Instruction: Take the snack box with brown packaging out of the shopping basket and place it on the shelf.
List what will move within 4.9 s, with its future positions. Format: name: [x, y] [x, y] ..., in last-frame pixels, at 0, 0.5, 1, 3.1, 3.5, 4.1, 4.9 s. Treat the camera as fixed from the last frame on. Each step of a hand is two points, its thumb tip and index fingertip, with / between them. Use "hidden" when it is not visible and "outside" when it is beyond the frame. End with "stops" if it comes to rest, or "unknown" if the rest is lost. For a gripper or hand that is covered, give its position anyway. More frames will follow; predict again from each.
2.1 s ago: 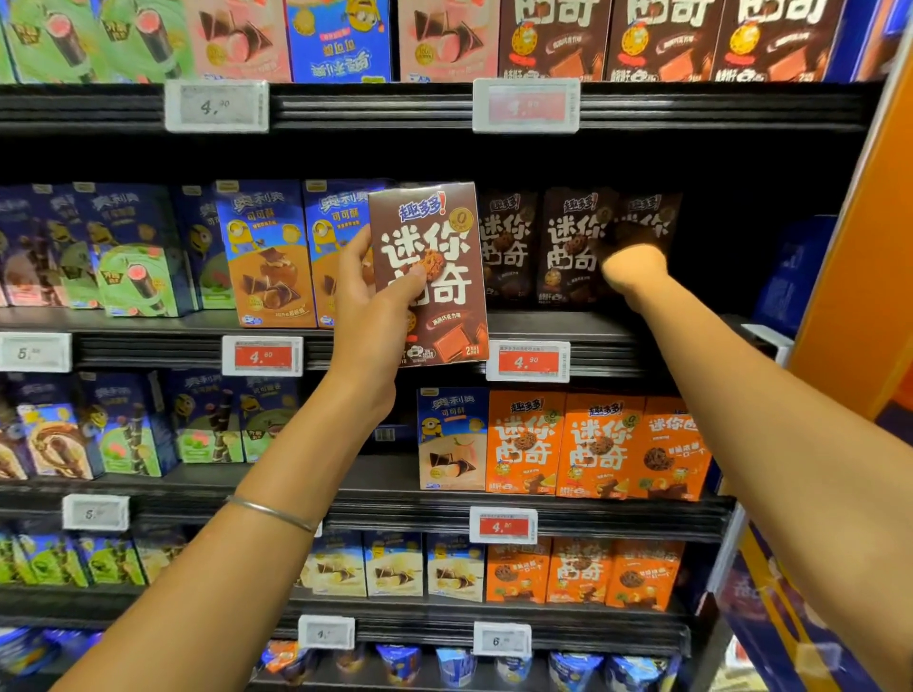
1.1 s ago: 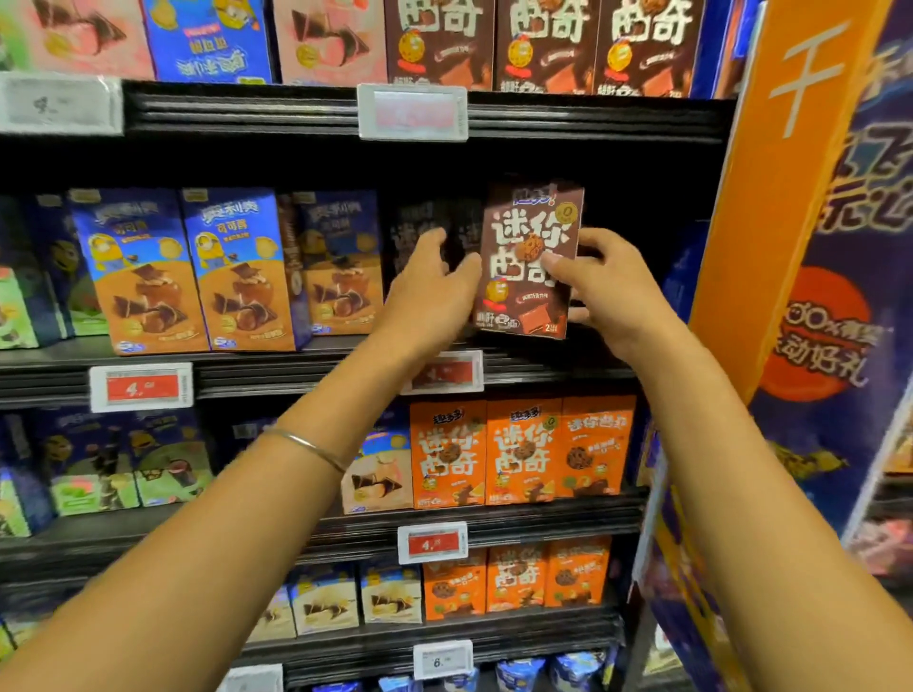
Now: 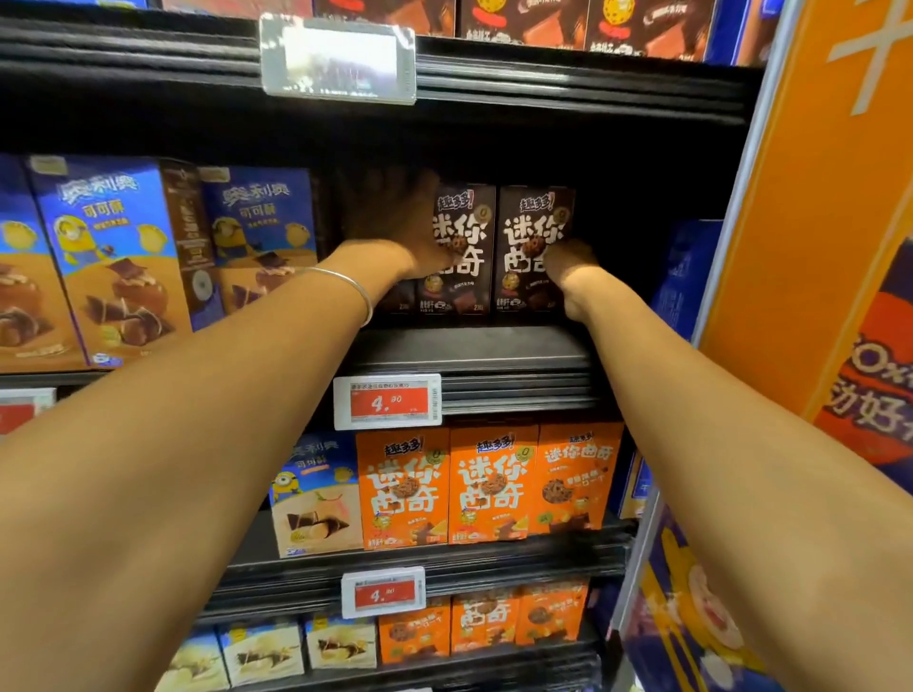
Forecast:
left hand: [453, 255]/[429, 179] [466, 193]/[413, 131] [69, 605]/[134, 542] unknown
right hand: [545, 244]/[534, 248] [572, 225]/[556, 225] [412, 458]/[372, 439] unknown

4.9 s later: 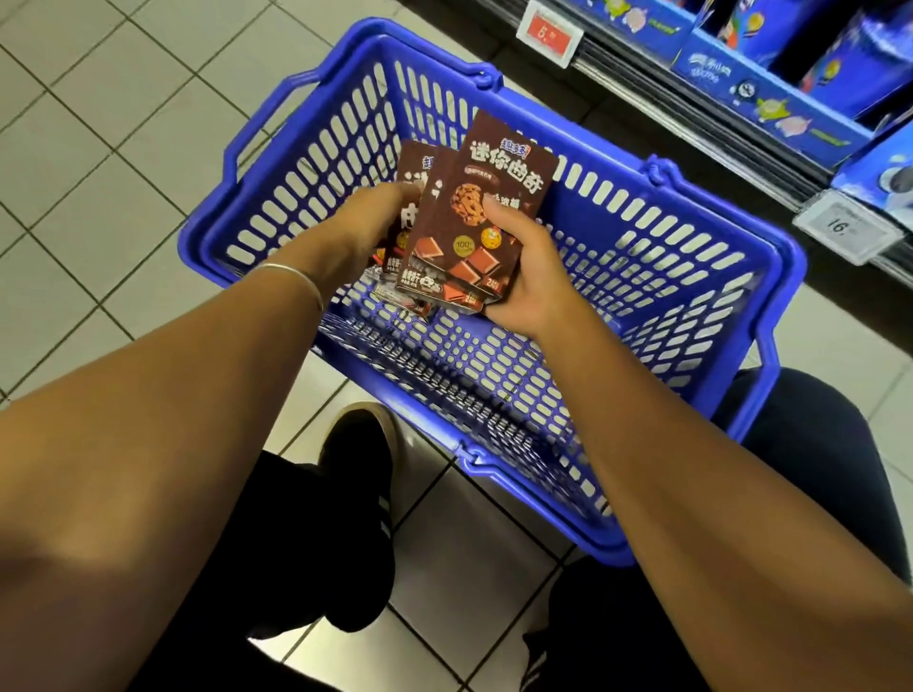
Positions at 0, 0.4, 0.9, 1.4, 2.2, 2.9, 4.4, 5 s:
brown mini cookie box: [482, 207] [506, 170] hidden hidden hidden hidden hidden hidden
brown mini cookie box: [417, 221] [436, 187] hidden hidden hidden hidden hidden hidden
left hand: [421, 186]/[427, 209] [423, 148]/[432, 184] unknown
right hand: [470, 207]/[446, 216] [499, 170]/[463, 183] unknown

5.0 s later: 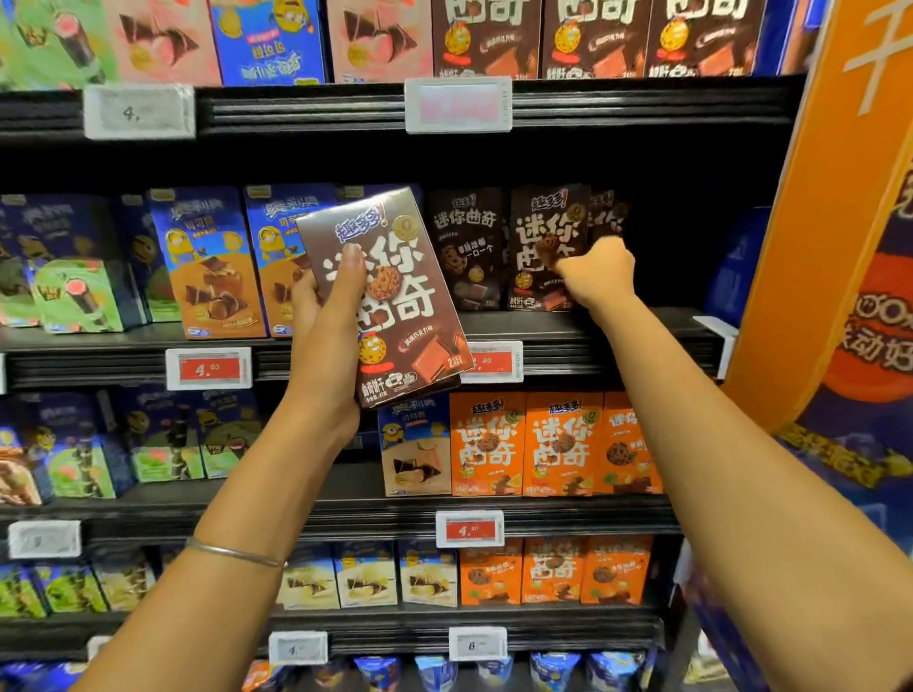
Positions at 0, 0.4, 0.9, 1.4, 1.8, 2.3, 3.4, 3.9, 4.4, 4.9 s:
brown mini cookie box: [388, 297] [406, 294] [581, 256] [639, 249] [618, 245] [621, 243] [603, 247] [616, 228] stops
brown mini cookie box: hidden hidden [421, 288] [477, 252] [508, 254] [507, 252] [475, 254] [469, 243] stops
left hand: [353, 257]/[332, 263] [375, 252]/[353, 257] [413, 241]/[388, 245] [465, 214]/[437, 215] [503, 217]/[469, 225] [532, 254]/[490, 200] [497, 258]/[486, 169] [501, 243]/[485, 169] outside outside
right hand: [552, 259]/[572, 261] [541, 225]/[573, 232] [585, 236]/[590, 233] [654, 243]/[679, 239] [631, 258]/[646, 258] [532, 258]/[552, 257] [597, 267]/[617, 256] [531, 248]/[548, 224] outside outside

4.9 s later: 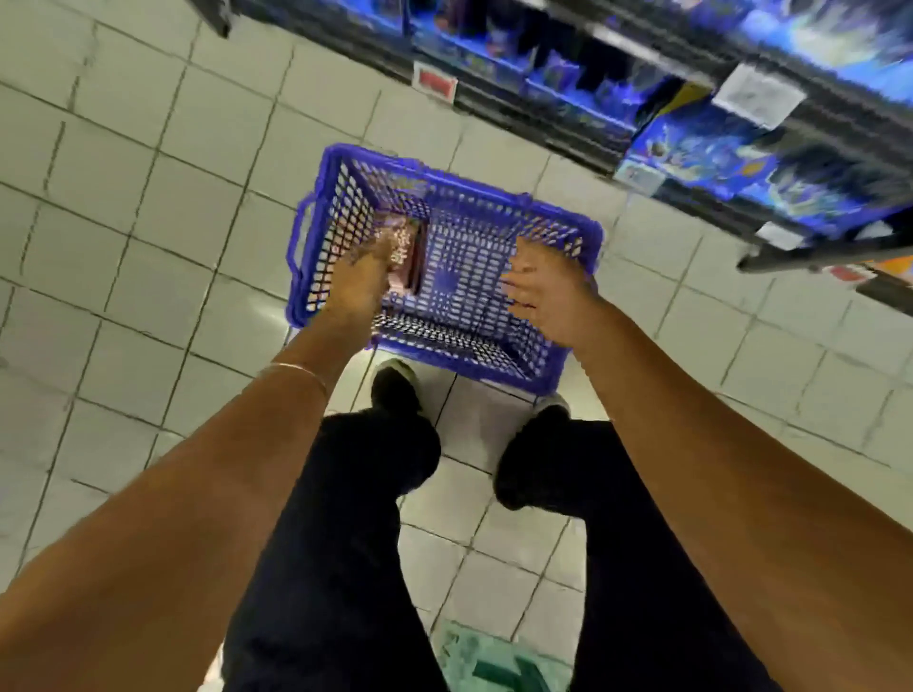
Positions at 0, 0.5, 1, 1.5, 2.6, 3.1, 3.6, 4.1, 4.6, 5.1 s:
left hand: [389, 239]/[399, 253] [393, 255]/[393, 264] [417, 241]/[417, 253] unknown
right hand: [515, 240]/[498, 263] [407, 250]/[405, 259] [412, 243]/[415, 253] unknown

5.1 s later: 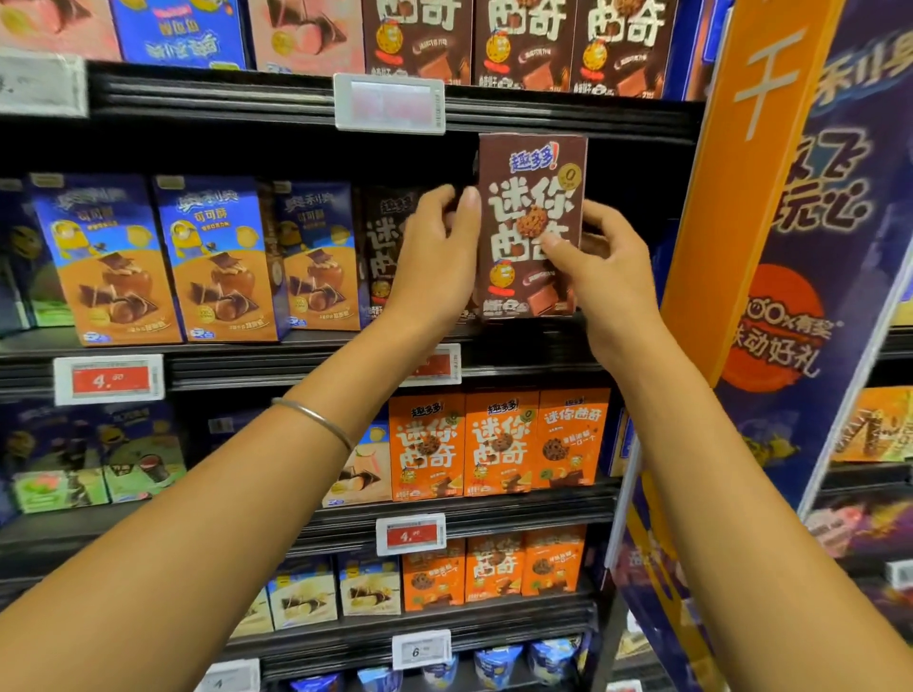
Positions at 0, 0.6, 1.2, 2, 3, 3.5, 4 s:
brown mini cookie box: [529, 228] [591, 257] [557, 256] stops
left hand: [464, 193]/[458, 195] [499, 262]/[454, 164] [500, 259]/[453, 166] [495, 247]/[458, 183] [497, 238]/[458, 191] [482, 205]/[438, 167] [468, 213]/[424, 162]
right hand: [548, 234]/[568, 207] [612, 260]/[633, 236] [549, 253]/[581, 251] [555, 236]/[562, 251] [564, 233]/[566, 246] [577, 221]/[576, 233] [587, 195]/[601, 199]

